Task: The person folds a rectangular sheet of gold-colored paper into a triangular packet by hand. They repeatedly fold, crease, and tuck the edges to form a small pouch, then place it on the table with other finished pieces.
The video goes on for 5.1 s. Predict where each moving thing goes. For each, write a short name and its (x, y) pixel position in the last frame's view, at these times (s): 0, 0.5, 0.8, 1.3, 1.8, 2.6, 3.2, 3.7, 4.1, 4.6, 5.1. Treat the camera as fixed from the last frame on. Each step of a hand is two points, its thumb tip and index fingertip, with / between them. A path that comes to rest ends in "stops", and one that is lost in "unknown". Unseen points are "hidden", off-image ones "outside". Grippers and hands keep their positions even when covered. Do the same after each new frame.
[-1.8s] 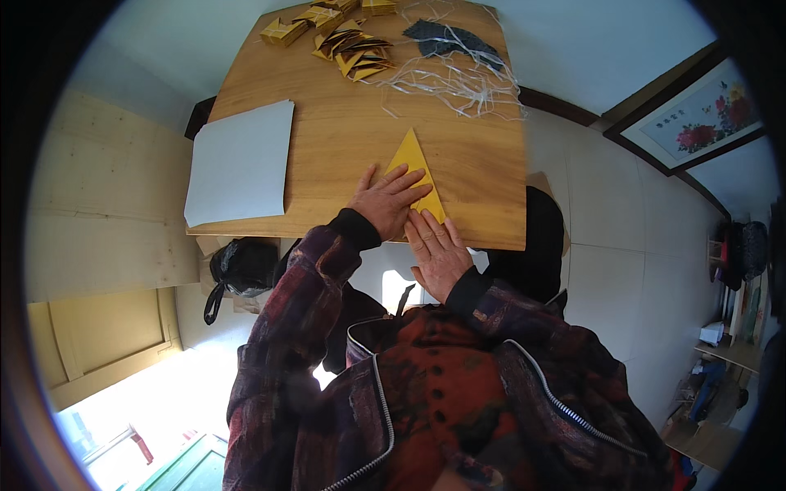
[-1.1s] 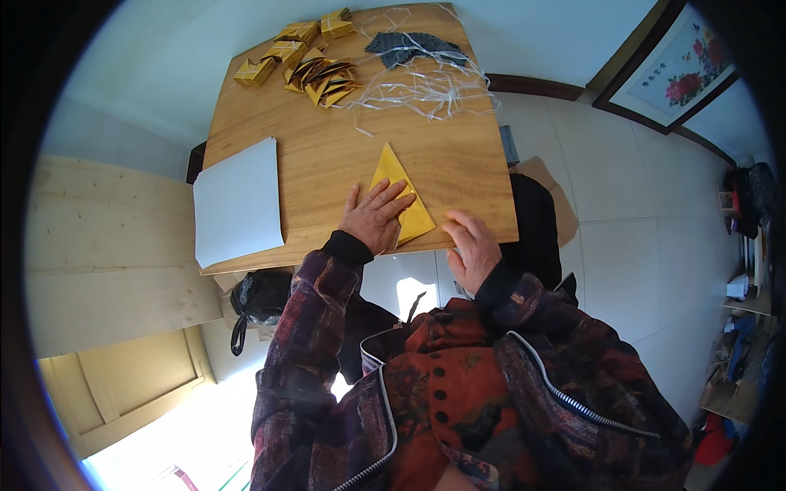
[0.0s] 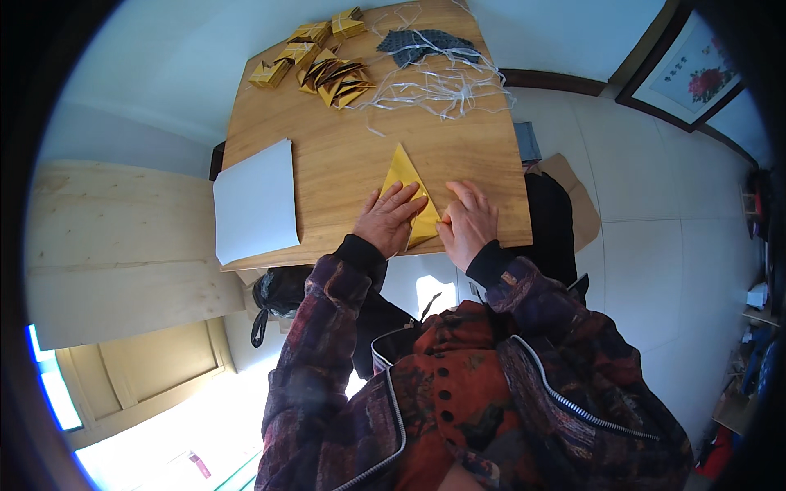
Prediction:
folded gold paper packet: (413, 203) (427, 225) (435, 233) (436, 241) (435, 252) (439, 205) (452, 225) (468, 216) (474, 217) stops
left hand: (407, 222)/(423, 200) (416, 249)/(434, 224) (419, 258)/(432, 227) (405, 252)/(397, 215) (405, 225)/(394, 216) (453, 268)/(453, 254) (446, 276)/(438, 276) (442, 270)/(437, 264) (429, 258)/(430, 258) (427, 255)/(425, 263) (428, 253)/(435, 255)
right hand: (441, 226)/(448, 221) (463, 246)/(469, 247) (468, 250)/(470, 245) (471, 252)/(468, 239) (469, 265)/(453, 240) (464, 243)/(464, 237) (462, 254)/(463, 251) (470, 240)/(469, 235) stops

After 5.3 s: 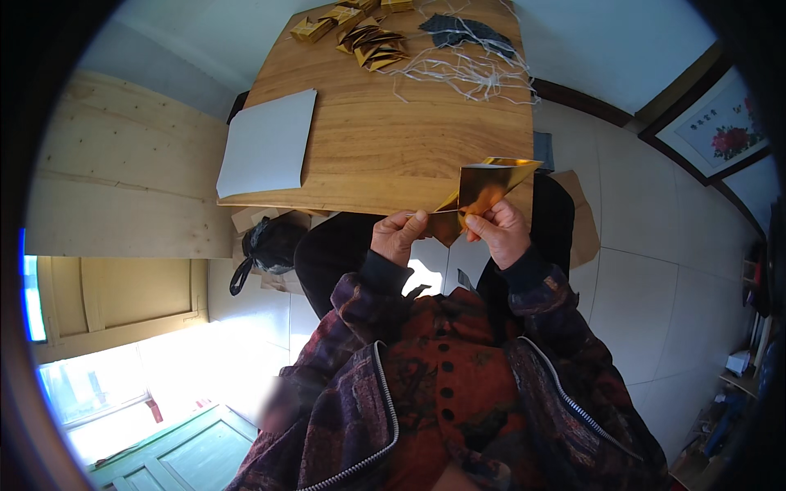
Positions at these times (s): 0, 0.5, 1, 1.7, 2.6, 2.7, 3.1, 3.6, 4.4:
folded gold paper packet: (476, 194) (469, 213) (455, 206) (452, 203) (456, 199) (456, 200) (456, 192) stops
left hand: (420, 215)/(427, 226) (389, 169)/(398, 166) (442, 188)/(449, 165) (439, 197)/(451, 167) (443, 212)/(450, 165) (443, 213)/(451, 165) (443, 215)/(452, 167) (446, 216)/(450, 170) (438, 217)/(452, 168)
right hand: (467, 216)/(468, 210) (468, 193)/(469, 184) (470, 199)/(460, 188) (471, 225)/(453, 199) (476, 235)/(460, 217) (476, 232)/(461, 218) (481, 226)/(468, 215) (476, 237)/(470, 227) (473, 206)/(480, 208)

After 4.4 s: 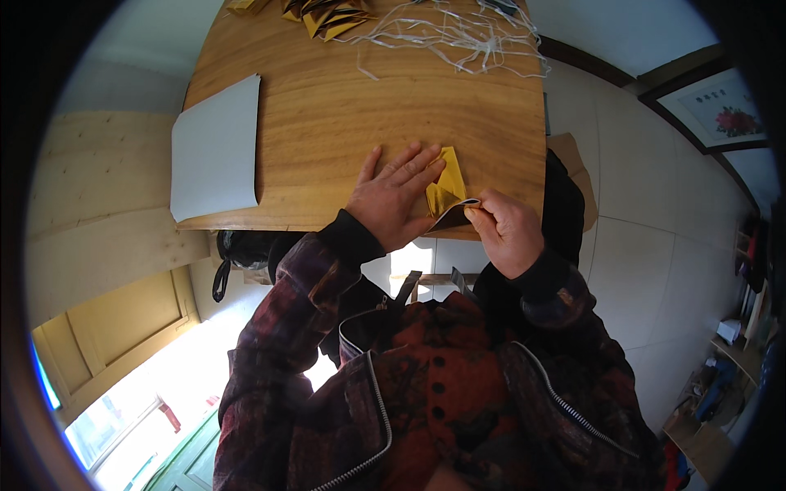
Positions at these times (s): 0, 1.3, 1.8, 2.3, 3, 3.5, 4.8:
left hand: (426, 220)/(441, 161) (420, 211)/(440, 166) (425, 201)/(456, 174) (433, 196)/(454, 174) (432, 193)/(455, 172) stops
right hand: (470, 212)/(478, 213) (459, 193)/(473, 192) (457, 191)/(472, 190) (457, 189)/(473, 187) (457, 190)/(471, 186) (448, 255)/(437, 211) (446, 255)/(434, 208)

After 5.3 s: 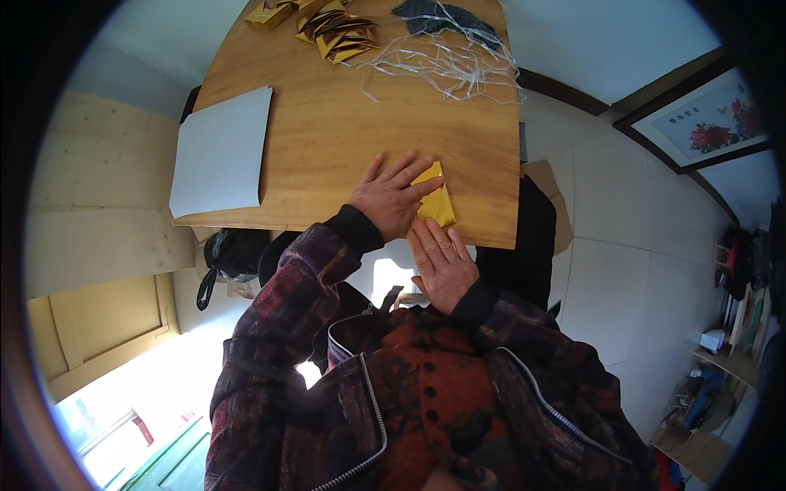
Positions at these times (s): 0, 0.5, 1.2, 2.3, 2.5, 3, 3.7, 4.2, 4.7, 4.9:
folded gold paper packet: (434, 199) (428, 199) (427, 198) (432, 247) (431, 254) (440, 271) (430, 254) (413, 188) stops
left hand: (410, 204)/(436, 179) (407, 202)/(432, 178) (408, 198)/(430, 176) (411, 266)/(411, 222) (411, 266)/(410, 228) (411, 269)/(412, 238) (401, 257)/(407, 240) (391, 201)/(387, 181) (402, 205)/(399, 158) (404, 209)/(401, 161)
right hand: (416, 277)/(411, 234) (431, 273)/(429, 229) (431, 270)/(429, 227) (457, 250)/(452, 229) (458, 250)/(452, 238) (462, 256)/(464, 264) (448, 227)/(452, 224) (437, 180)/(441, 167) (436, 195)/(434, 171) (429, 208)/(431, 174)

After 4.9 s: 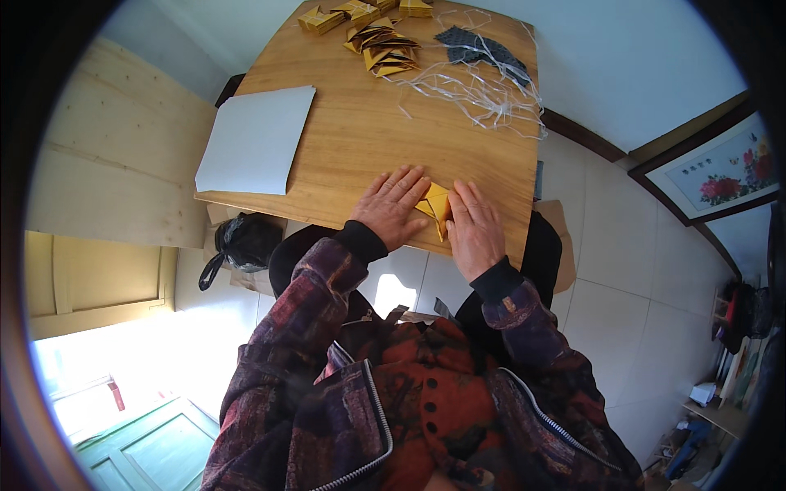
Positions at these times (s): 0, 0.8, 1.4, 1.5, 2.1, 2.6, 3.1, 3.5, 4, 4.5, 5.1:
right hand: (445, 226)/(451, 194) (426, 265)/(447, 196) unknown

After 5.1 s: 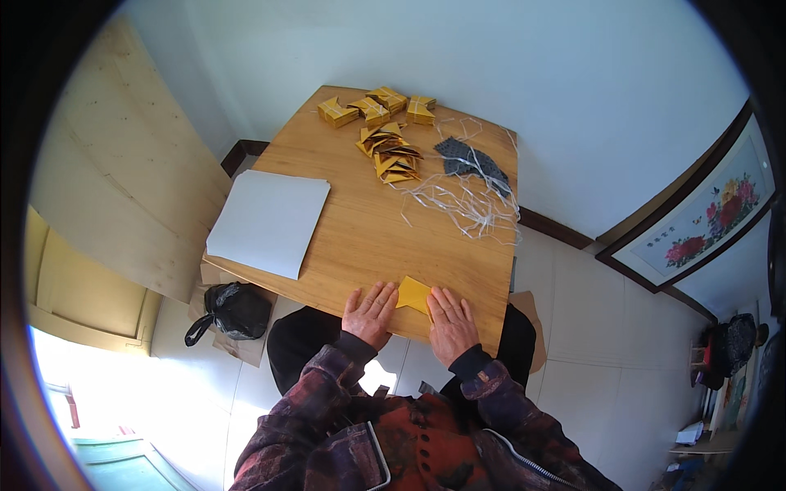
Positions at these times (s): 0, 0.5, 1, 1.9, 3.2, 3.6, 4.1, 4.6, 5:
folded gold paper packet: (414, 296) (414, 293) (410, 320) hidden hidden hidden hidden hidden hidden
white-backed gold paper sheet: (269, 222) (269, 222) (269, 222) (267, 223) (257, 215) (341, 262) (428, 285) (430, 294) (430, 296)
left hand: (383, 323)/(395, 293) (389, 333)/(389, 295) (343, 358)/(334, 334) (313, 281)/(290, 251) (277, 253)/(277, 253) (374, 309)/(373, 306) (434, 365)/(448, 327) (360, 329)/(375, 314) (360, 314)/(360, 313)

